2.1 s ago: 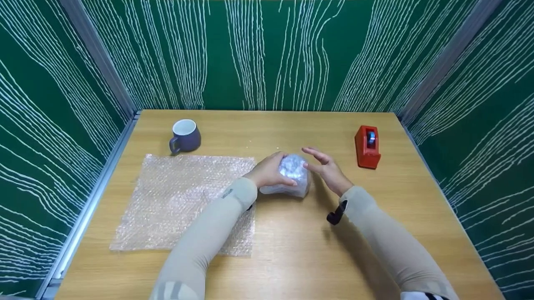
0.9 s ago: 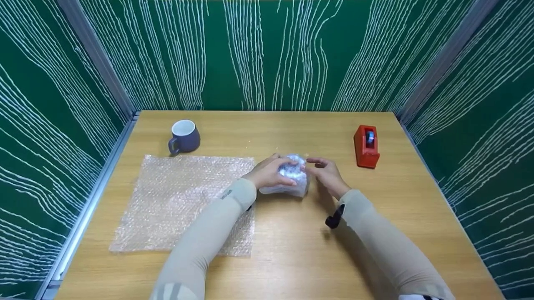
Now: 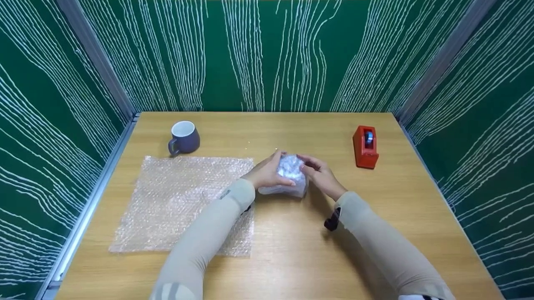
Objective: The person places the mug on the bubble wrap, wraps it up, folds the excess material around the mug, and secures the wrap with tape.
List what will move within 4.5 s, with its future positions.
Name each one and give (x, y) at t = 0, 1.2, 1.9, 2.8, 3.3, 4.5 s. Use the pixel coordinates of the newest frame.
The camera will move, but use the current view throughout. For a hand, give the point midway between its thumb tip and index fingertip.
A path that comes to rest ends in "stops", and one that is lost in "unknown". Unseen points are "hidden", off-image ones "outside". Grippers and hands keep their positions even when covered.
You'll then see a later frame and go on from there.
bubble-wrapped bundle: (287, 177) (280, 174) (283, 167) (296, 149) (305, 141) (310, 131)
left hand: (303, 167) (278, 162) (263, 163) (245, 169) (238, 174) (211, 188)
right hand: (310, 159) (298, 171) (302, 163) (314, 146) (321, 137) (328, 131)

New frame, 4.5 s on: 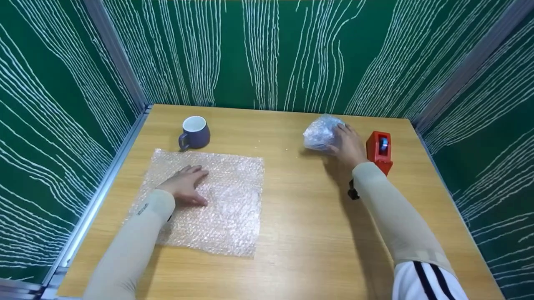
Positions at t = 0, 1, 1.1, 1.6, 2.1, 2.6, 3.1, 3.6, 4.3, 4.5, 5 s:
bubble wrap sheet: (200, 200) (215, 202) (218, 202) (233, 202) (245, 201) (252, 201) (260, 202) (271, 203) stops
left hand: (219, 185) (233, 187) (236, 187) (251, 188) (263, 188) (271, 189) (278, 189) (267, 175) (228, 148) (220, 142) (202, 136)
right hand: (341, 135) (329, 150) (328, 152) (320, 164) (317, 174) (319, 180) (327, 180) (337, 184) (339, 182) (334, 182) (329, 190)

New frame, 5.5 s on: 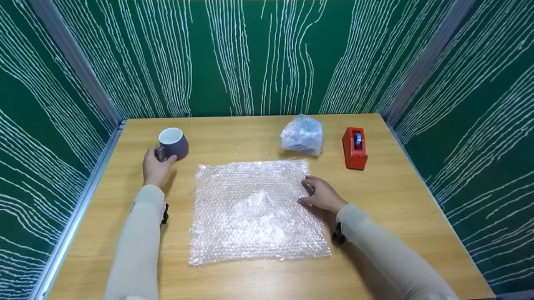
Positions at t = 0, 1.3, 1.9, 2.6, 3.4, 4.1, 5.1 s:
dark purple mug with white interior: (173, 144) (169, 159) (170, 159) (179, 156) (212, 160) (241, 173) (261, 193)
left hand: (174, 149) (178, 156) (181, 153) (192, 150) (227, 156) (255, 170) (274, 191)

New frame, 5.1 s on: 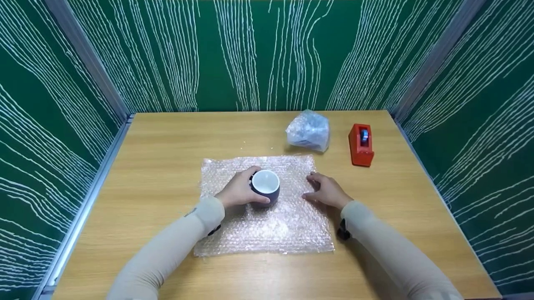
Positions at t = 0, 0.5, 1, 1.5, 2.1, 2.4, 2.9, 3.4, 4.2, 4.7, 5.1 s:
left hand: (279, 186) (278, 188) (277, 188) (261, 176) (234, 163) (224, 162) (217, 162) (217, 160) (230, 154) (240, 153) (257, 159)
right hand: (316, 184) (316, 184) (316, 184) (314, 175) (300, 174) (294, 177) (284, 182) (277, 184) stops

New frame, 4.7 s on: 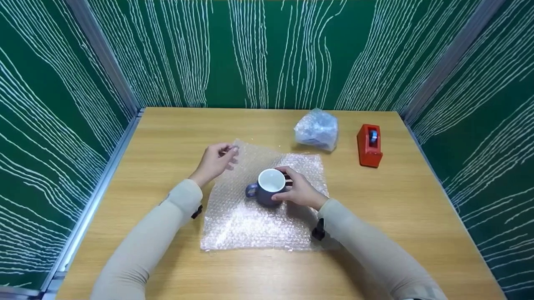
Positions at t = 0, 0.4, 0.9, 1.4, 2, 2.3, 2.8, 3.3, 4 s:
left hand: (248, 150) (265, 156) (282, 171) (291, 185) (286, 180) (277, 165) (279, 167) (283, 175) (275, 177)
right hand: (284, 182) (286, 181) (302, 166) (301, 164) (294, 174) (294, 174) (295, 174) (297, 173) (308, 180)

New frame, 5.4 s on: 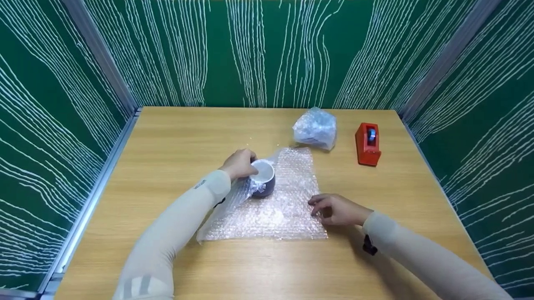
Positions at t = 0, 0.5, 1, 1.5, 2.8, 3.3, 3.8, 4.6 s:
bubble wrap sheet: (267, 199) (266, 199) (265, 198) (263, 197) (251, 194) stops
left hand: (267, 168) (268, 167) (266, 168) (266, 168) (264, 169) (260, 157) (261, 157) (253, 161)
right hand: (328, 218) (328, 222) (322, 207) (315, 192) (287, 161) (277, 153) (270, 150) (272, 165)

